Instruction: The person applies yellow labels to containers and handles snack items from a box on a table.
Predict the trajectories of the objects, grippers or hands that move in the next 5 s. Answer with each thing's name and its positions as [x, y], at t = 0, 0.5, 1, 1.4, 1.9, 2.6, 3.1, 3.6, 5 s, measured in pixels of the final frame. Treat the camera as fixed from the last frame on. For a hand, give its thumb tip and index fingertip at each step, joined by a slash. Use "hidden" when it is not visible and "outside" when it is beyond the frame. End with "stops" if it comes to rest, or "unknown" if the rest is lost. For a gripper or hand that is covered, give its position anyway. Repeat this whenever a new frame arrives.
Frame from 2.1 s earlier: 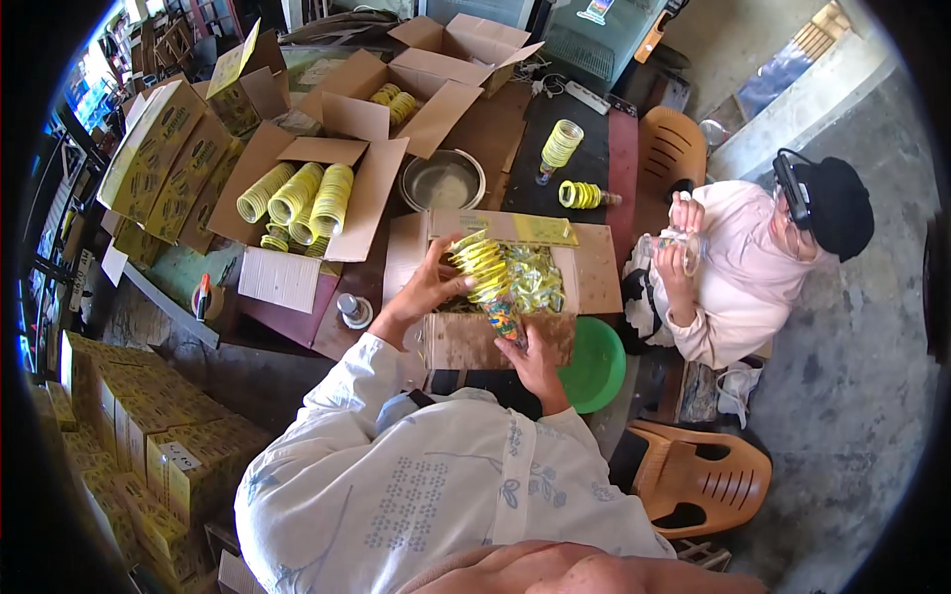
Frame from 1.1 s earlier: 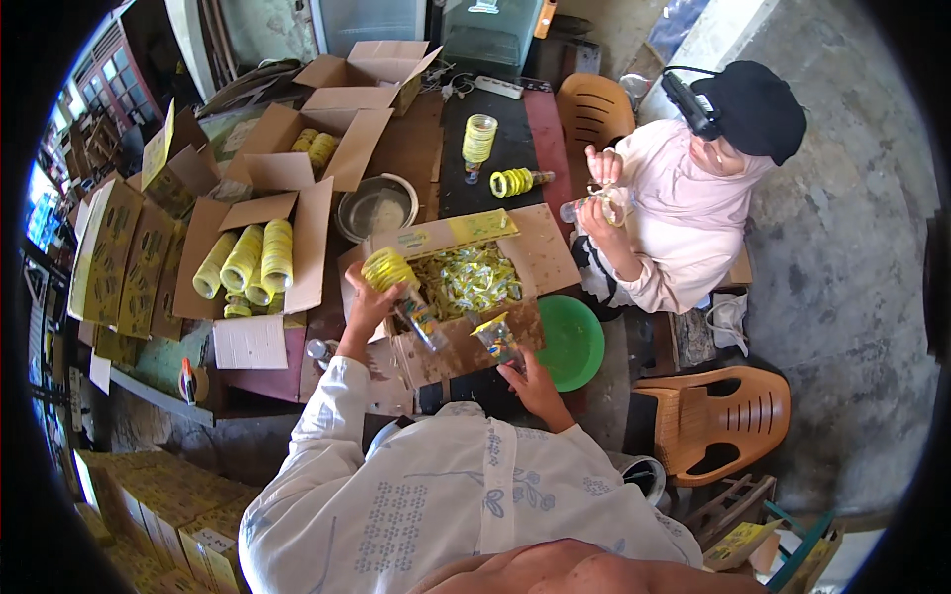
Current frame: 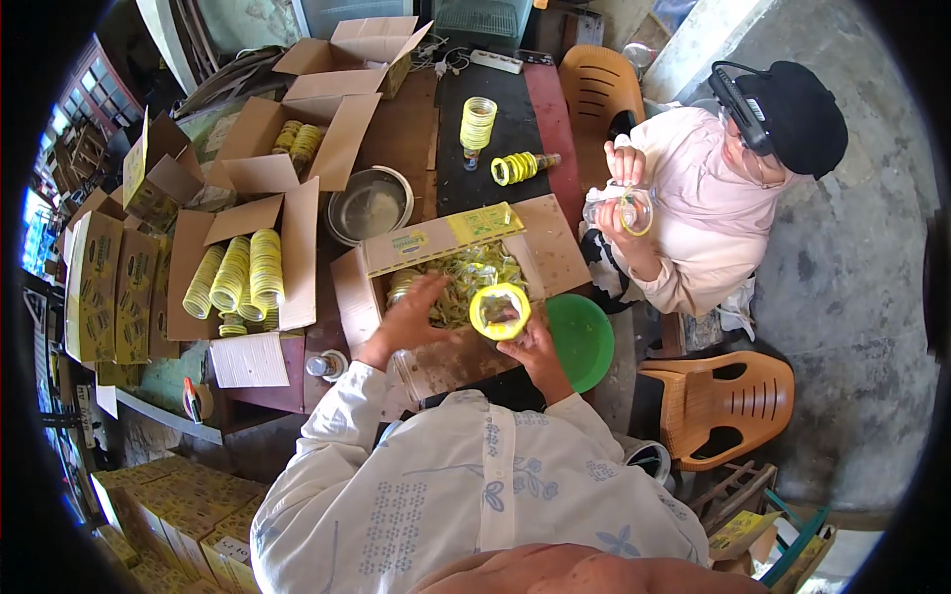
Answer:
single printed plastic cup with yellow rim: [501, 315] [478, 329] [480, 351] [479, 353] [475, 330] [478, 336] [485, 354] [479, 329] [443, 340]
left hand: [453, 337]/[446, 276] [482, 360]/[481, 322] [484, 381]/[487, 345] [485, 386]/[490, 352] [478, 354]/[467, 320] [490, 362]/[476, 315] [493, 385]/[497, 369] [486, 354]/[481, 336] [457, 367]/[451, 328]
right hand: [499, 344]/[509, 314] [511, 319]/[515, 305] [480, 338]/[486, 330] [481, 332]/[481, 329] [468, 304]/[470, 307] [477, 315]/[473, 309] [473, 334]/[473, 331] [470, 307]/[475, 307] [495, 320]/[497, 314]

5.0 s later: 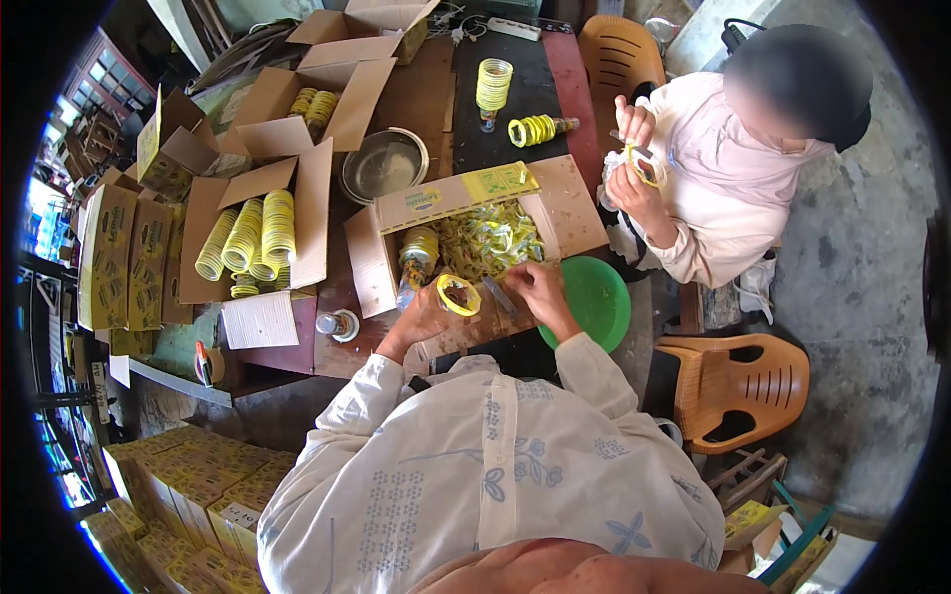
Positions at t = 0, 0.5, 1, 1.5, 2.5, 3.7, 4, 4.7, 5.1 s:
single printed plastic cup with yellow rim: [453, 298] [429, 300] [433, 302] [511, 311] [633, 329] [521, 304] [460, 298] [438, 293] [456, 281]
left hand: [466, 326]/[461, 286] [453, 322]/[430, 276] [426, 292]/[445, 274] [514, 299]/[516, 287] [578, 328]/[584, 300] [530, 316]/[512, 283] [477, 316]/[461, 284] [457, 311]/[427, 279] [466, 303]/[445, 263]
right hand: [508, 280]/[510, 274] [559, 296]/[563, 287] [572, 327]/[577, 314] [534, 331]/[544, 303] [628, 352]/[639, 331] [521, 330]/[535, 299] [500, 309]/[508, 290] [504, 288]/[511, 284] [506, 297]/[500, 291]

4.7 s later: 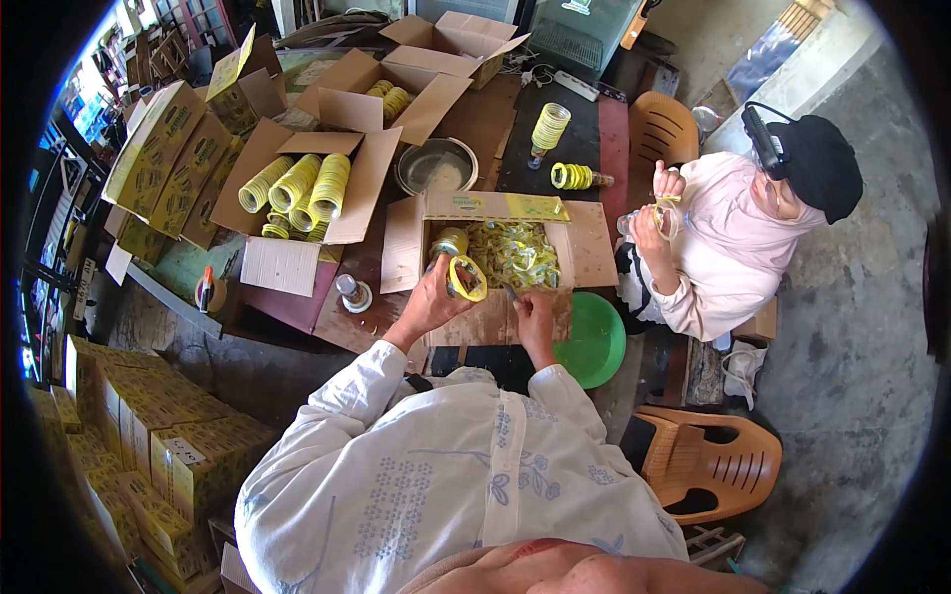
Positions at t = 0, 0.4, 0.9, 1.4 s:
single printed plastic cup with yellow rim: [464, 281] [482, 275] stops
small metal knife: [514, 298] [512, 288] [509, 286] [504, 281]
left hand: [476, 301]/[458, 265] [485, 297]/[478, 256] [488, 299]/[485, 271] [489, 292]/[480, 263]

